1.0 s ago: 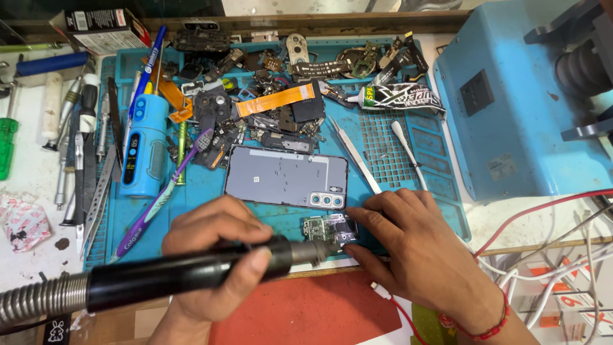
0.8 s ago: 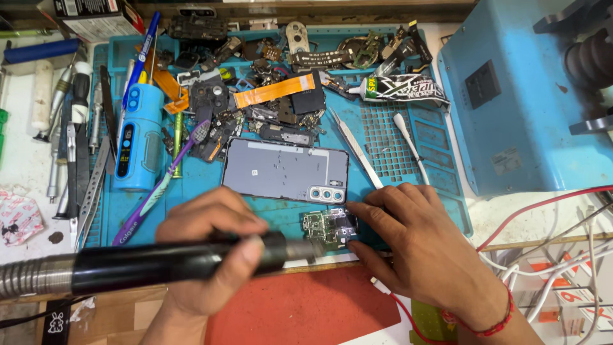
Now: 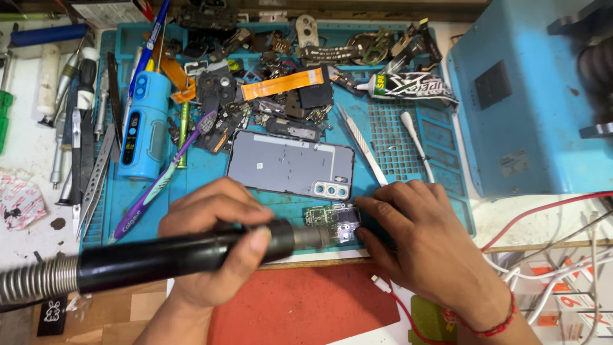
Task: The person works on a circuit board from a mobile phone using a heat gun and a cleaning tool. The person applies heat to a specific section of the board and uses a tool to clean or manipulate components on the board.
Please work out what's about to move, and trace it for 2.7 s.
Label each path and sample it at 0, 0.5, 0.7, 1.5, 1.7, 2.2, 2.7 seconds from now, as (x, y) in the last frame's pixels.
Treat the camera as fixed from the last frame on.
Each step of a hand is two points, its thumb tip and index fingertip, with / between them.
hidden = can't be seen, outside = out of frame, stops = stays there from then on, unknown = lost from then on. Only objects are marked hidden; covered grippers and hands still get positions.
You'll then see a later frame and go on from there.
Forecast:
black heat gun with metal nozzle: (187, 255) (189, 255) (189, 263) (184, 246) (179, 238) (187, 243) (185, 245)
left hand: (264, 223)/(255, 212) (266, 226)/(257, 212) (271, 233)/(262, 218) (269, 224)/(259, 209) (262, 213)/(255, 207) (270, 219)/(260, 209) (277, 227)/(269, 210)

